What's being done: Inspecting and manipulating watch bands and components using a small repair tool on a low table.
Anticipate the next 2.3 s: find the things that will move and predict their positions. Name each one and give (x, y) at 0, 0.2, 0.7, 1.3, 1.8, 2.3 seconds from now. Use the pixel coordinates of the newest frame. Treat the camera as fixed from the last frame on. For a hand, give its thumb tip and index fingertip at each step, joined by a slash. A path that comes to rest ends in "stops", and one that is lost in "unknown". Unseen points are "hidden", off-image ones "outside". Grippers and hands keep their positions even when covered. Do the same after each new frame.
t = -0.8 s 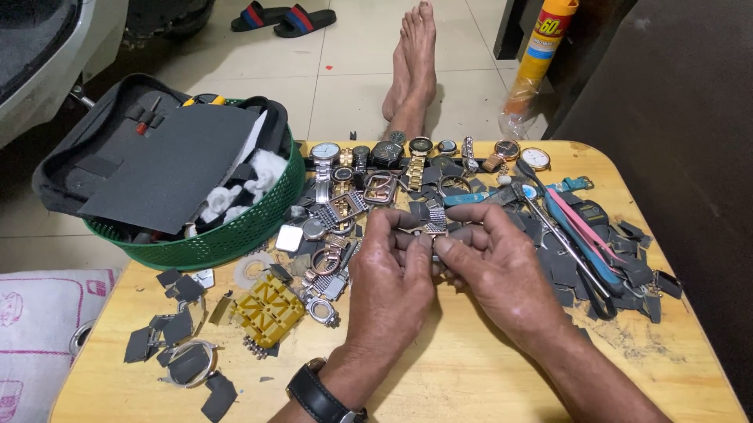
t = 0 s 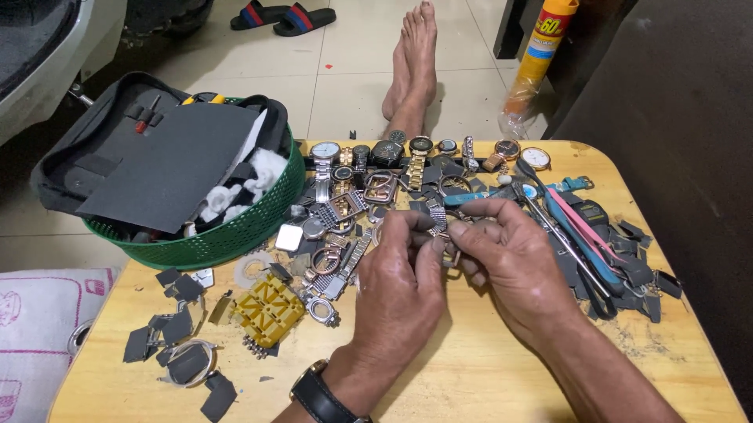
left hand: (435, 246)/(432, 225) (436, 246)/(432, 230) (441, 247)/(445, 257) stops

